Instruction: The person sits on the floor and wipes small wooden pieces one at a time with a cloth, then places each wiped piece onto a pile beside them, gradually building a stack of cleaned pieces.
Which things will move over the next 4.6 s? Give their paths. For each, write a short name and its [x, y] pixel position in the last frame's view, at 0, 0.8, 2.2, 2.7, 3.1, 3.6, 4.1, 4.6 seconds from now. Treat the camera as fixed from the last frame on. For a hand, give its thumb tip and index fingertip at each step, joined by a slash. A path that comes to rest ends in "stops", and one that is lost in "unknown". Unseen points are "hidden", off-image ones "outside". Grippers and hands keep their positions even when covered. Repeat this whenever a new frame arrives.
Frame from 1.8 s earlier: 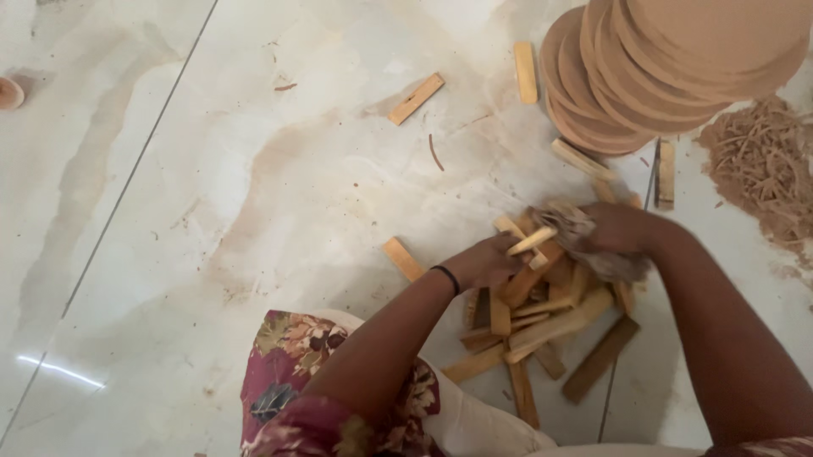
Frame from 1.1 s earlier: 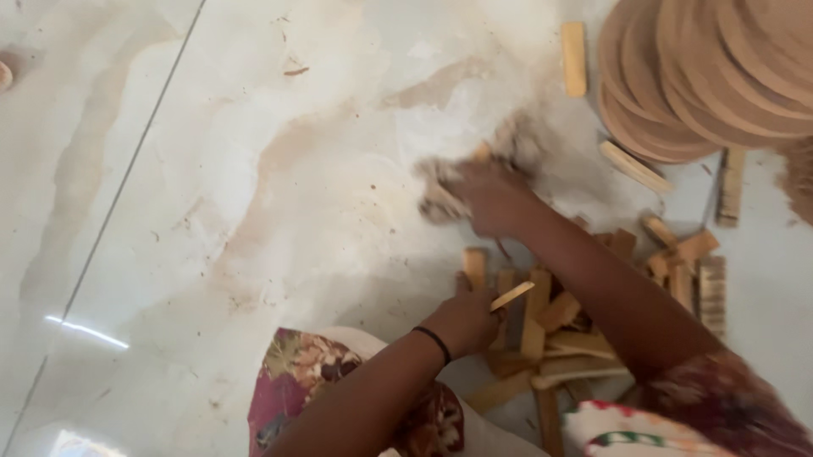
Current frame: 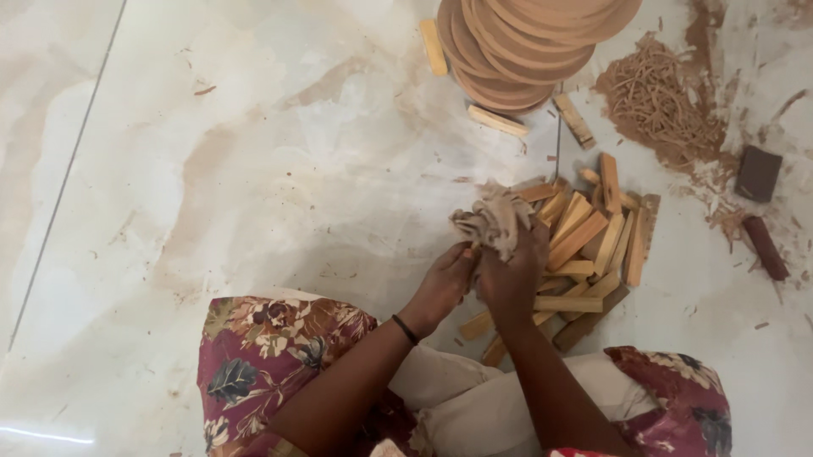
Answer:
crumpled beige cloth: [493, 221] [597, 236] [714, 252] [484, 248] [531, 246] [492, 250] [481, 243] [604, 212]
pale wooden stick: hidden [505, 233] [514, 226] [445, 233] [494, 251] [448, 222] [407, 196] [369, 172]
left hand: [467, 252]/[480, 258] [462, 240]/[460, 214] [500, 254]/[493, 225] [433, 250]/[443, 233] [478, 264]/[494, 252] [475, 258]/[487, 254] [474, 260]/[475, 236] [373, 196]/[366, 183]
right hand: [480, 250]/[490, 219] [598, 240]/[618, 208] [683, 254]/[768, 219] [470, 263]/[497, 226] [511, 248]/[529, 231] [486, 257]/[506, 237] [498, 246]/[528, 216] [597, 212]/[635, 184]

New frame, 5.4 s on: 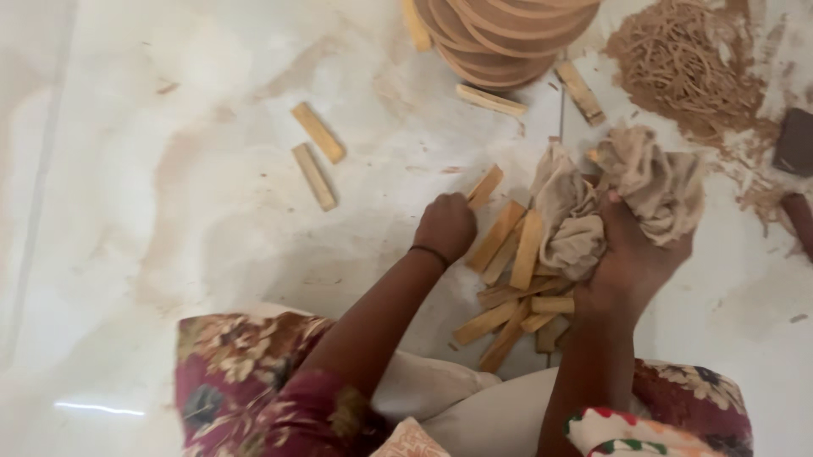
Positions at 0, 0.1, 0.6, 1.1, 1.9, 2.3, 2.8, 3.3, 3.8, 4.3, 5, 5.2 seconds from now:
crumpled beige cloth: [616, 197] [582, 188] [497, 231] [500, 222] [536, 216] [595, 203] [650, 202] [563, 203] [459, 213] [411, 235] [412, 237] [561, 185]
peach wooden stick with dark mark: [483, 189] [457, 194] [464, 274] [459, 253] [426, 247] [319, 177] [292, 160] stops
light orange wooden stick: [495, 236] [495, 236] [495, 236] [495, 236] [495, 236] [495, 236] [501, 224] [461, 227] [442, 202] [420, 171] [432, 183] [475, 231]
left hand: [469, 209]/[463, 210] [441, 214]/[436, 221] [462, 281]/[474, 272] [453, 269]/[462, 261] [412, 249]/[414, 248] [314, 202]/[320, 206] [491, 255]/[482, 238] [458, 257]/[463, 254] [414, 232]/[440, 197] [401, 219]/[421, 197] [425, 232]/[445, 218] [462, 251]/[487, 223]
right hand: [608, 200]/[672, 173] [573, 191]/[637, 180] [499, 236]/[527, 209] [487, 225]/[505, 206] [559, 217]/[578, 198] [605, 186]/[645, 173] [655, 206]/[716, 170] [569, 191]/[594, 157] [442, 233]/[484, 183] [420, 244]/[441, 200] [415, 247]/[445, 216] [560, 175]/[591, 161]

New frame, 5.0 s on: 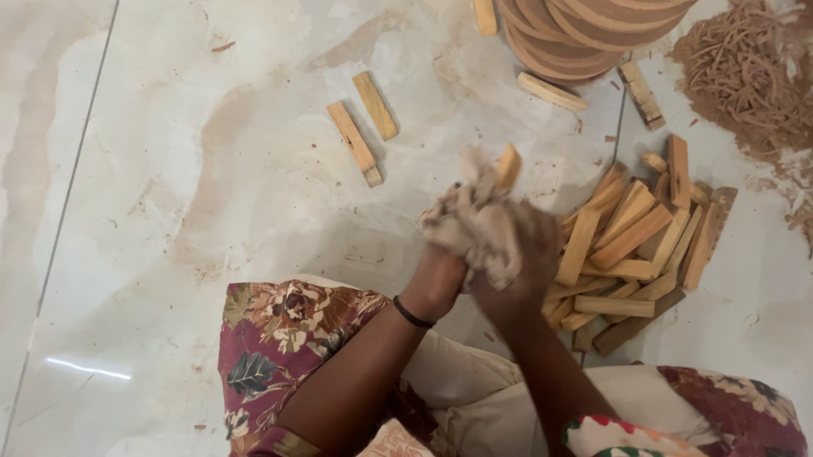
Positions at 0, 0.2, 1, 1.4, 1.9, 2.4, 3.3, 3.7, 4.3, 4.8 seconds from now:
crumpled beige cloth: [475, 225] [625, 188] [537, 187] [684, 184] [742, 241] [704, 197] [495, 191] [618, 174] [507, 195] [512, 191]
light orange wooden stick: [506, 171] [551, 224] [498, 243] [376, 137] [368, 135] stops
yellow wooden stick: [577, 246] [577, 246] [577, 246] [577, 246] [582, 239] [543, 224] [516, 213] [504, 209] hidden hidden
left hand: [483, 221]/[499, 211] [524, 243]/[546, 219] [498, 274]/[492, 239] [403, 186]/[375, 154] [558, 273]/[545, 229] [509, 245]/[505, 226] [497, 225]/[491, 183] [486, 213]/[505, 209] [490, 224]/[503, 203] [490, 230]/[501, 212]
right hand: [476, 235]/[514, 207] [628, 178]/[660, 166] [529, 212]/[576, 164] [664, 190]/[730, 165] [777, 228]/[762, 224] [702, 193]/[747, 164] [460, 244]/[536, 158] [593, 172]/[658, 148] [490, 228]/[539, 177] [505, 209]/[553, 169]

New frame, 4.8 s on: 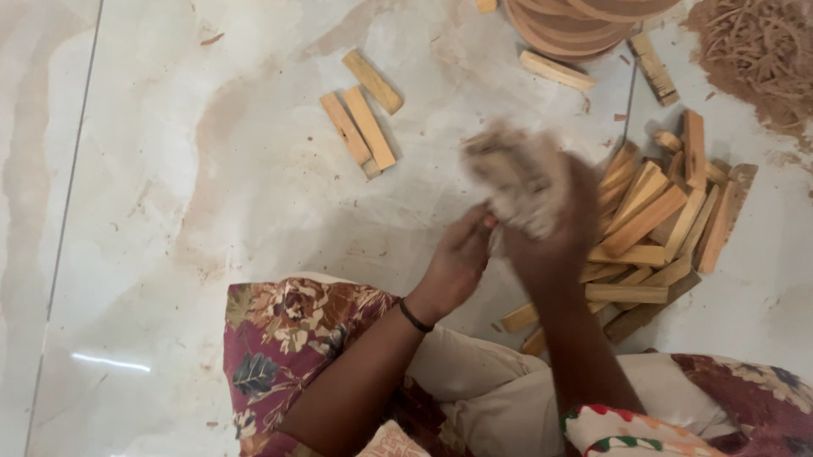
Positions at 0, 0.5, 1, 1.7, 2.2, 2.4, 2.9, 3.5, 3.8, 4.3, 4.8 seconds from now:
crumpled beige cloth: [517, 178] [493, 189] [703, 151] [797, 186] [756, 175] [563, 178] [486, 181] [505, 172] [698, 148] [809, 197] [767, 174]
yellow wooden stick: hidden hidden [409, 139] [402, 114] stops
brown wooden stick: [567, 278] [567, 278] [567, 278] [582, 279] [518, 215] [465, 184] [437, 164] [409, 144] [395, 134] [387, 123] [387, 123]
left hand: [496, 219]/[507, 200] [478, 200]/[494, 198] [413, 163]/[401, 153] [555, 314]/[554, 284] [492, 248]/[497, 242] [439, 205]/[460, 210] [462, 189]/[487, 187] [494, 242]/[507, 222] [416, 168]/[389, 135] [543, 271]/[536, 223] [530, 257]/[520, 243]
right hand: [511, 197]/[560, 152] [478, 203]/[528, 166] [679, 159]/[760, 131] outside/[812, 174] [766, 182]/[791, 141] [541, 182]/[585, 144] [478, 214]/[512, 170] [511, 200]/[549, 144] [663, 161]/[734, 128] [793, 203]/outside [770, 183]/outside

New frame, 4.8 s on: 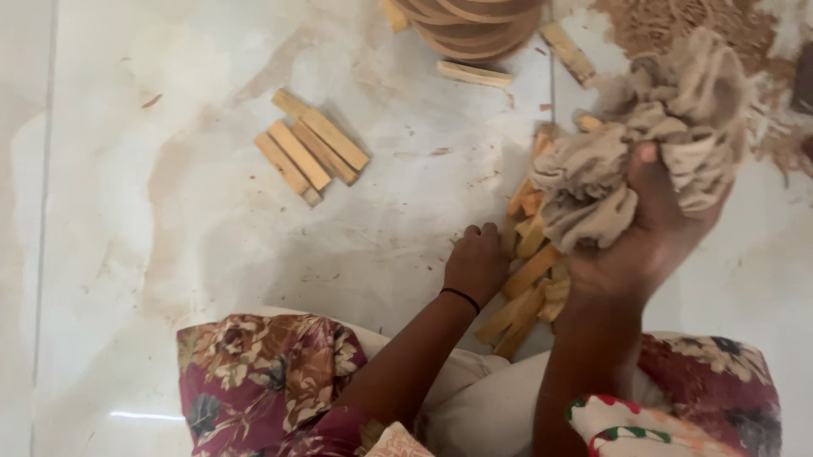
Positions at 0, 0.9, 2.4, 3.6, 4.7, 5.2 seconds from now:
crumpled beige cloth: [648, 142] [450, 187] [442, 191] [634, 137] [498, 170] [547, 145]
pale tan wooden stick: [508, 236] [373, 189] [418, 236] [310, 163] [306, 171] [306, 171]
golden wooden stick: [532, 236] [532, 236] [532, 236] [532, 236] [364, 216] [445, 232]
left hand: [501, 255]/[490, 242] [367, 199]/[381, 172] [438, 260]/[456, 210] [380, 200]/[341, 170] [356, 214]/[388, 208] [448, 230]/[476, 225]
right hand: [643, 152]/[698, 97] [434, 210]/[477, 161] [449, 201]/[475, 159] [616, 145]/[680, 105] [492, 183]/[535, 140] [532, 159]/[578, 120]

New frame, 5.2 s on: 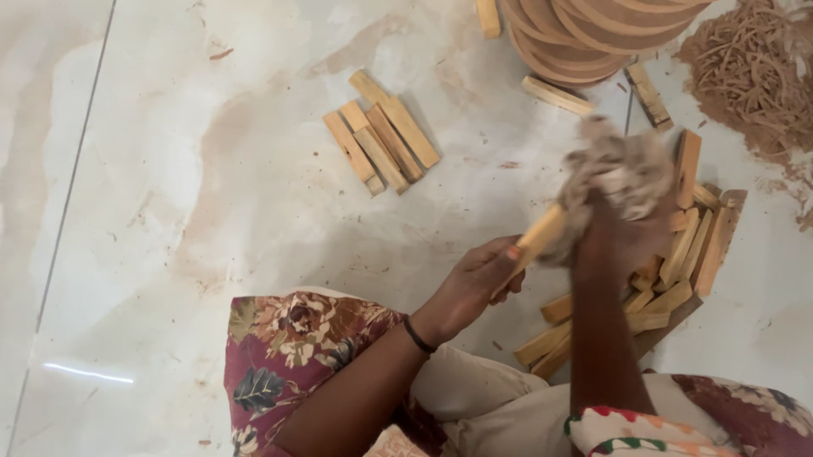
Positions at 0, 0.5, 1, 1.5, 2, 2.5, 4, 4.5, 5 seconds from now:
crumpled beige cloth: [615, 180] [563, 179] [760, 257] [782, 239] [501, 210] [576, 185] [774, 296] [805, 247] [490, 206]
golden wooden stick: [531, 248] [500, 225] [399, 152] stops
orange-tan wooden stick: [565, 306] [565, 306] [565, 306] [577, 317] [464, 176] [522, 212] [405, 177] stops
reddish-orange wooden stick: [657, 228] [657, 228] [657, 228] [657, 228] [657, 228] [657, 228] [657, 228] [601, 250] hidden
left hand: [518, 245]/[537, 245] [479, 249]/[491, 221] [470, 240]/[465, 209] [542, 322]/[535, 307] [437, 206]/[459, 192] [507, 233]/[527, 221] [525, 262]/[523, 234] [531, 268]/[521, 250] [493, 270]/[495, 234]
right hand: [598, 190]/[651, 163] [551, 196]/[594, 155] [793, 235]/outside outside [502, 212]/[531, 175] [565, 194]/[609, 172] [792, 278]/outside outside [477, 224]/[518, 173]

